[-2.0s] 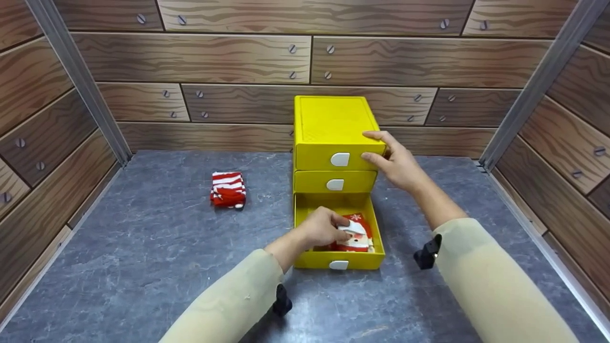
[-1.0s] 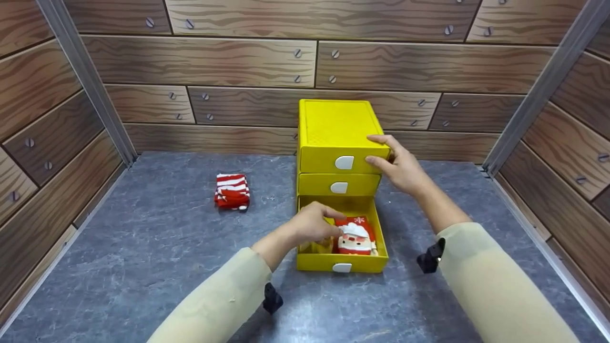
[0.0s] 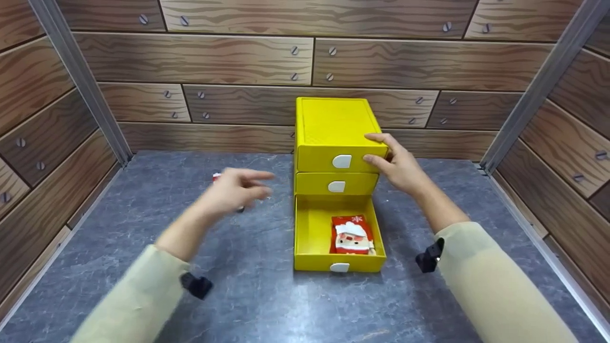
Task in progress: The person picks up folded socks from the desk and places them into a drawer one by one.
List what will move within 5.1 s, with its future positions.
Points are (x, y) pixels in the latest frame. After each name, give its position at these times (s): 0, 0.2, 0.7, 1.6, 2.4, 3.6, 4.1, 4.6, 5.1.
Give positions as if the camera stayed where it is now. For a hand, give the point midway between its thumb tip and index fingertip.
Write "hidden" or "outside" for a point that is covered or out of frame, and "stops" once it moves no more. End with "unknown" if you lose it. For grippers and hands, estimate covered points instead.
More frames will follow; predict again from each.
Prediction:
red and white striped folded sock: (229, 191) (229, 191) (229, 191) (230, 192) (231, 193) (261, 201) (301, 214) (318, 219) (322, 224)
left hand: (282, 189) (254, 174) (230, 177) (241, 193) (241, 194) (271, 197) (308, 208) (325, 214) (330, 222)

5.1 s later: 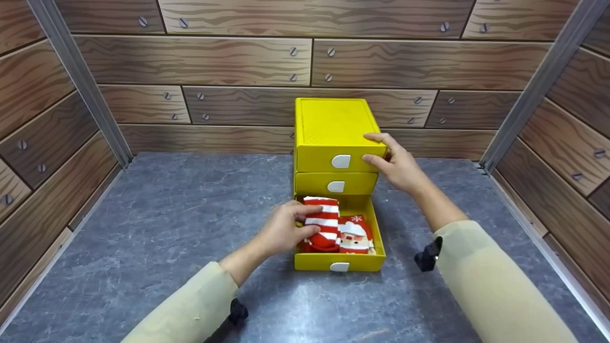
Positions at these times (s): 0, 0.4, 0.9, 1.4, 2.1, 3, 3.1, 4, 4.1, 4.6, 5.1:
red Santa-face folded sock: (354, 235) (354, 235) (354, 235) (354, 235) (354, 235) (348, 217) (348, 215) (347, 206) (347, 204) hidden hidden
red and white striped folded sock: (321, 224) (323, 226) (318, 229) (316, 231) (315, 231) (315, 214) (315, 213) (314, 205) (314, 204) hidden hidden
yellow drawer with white handle: (339, 260) (339, 260) (339, 260) (339, 260) (340, 261) (338, 239) (338, 236) (337, 224) (336, 222) (334, 210) (332, 204)
left hand: (329, 222) (331, 226) (324, 233) (321, 227) (352, 272) (346, 252) (346, 249) (343, 238) (342, 235) (341, 225) (339, 217)

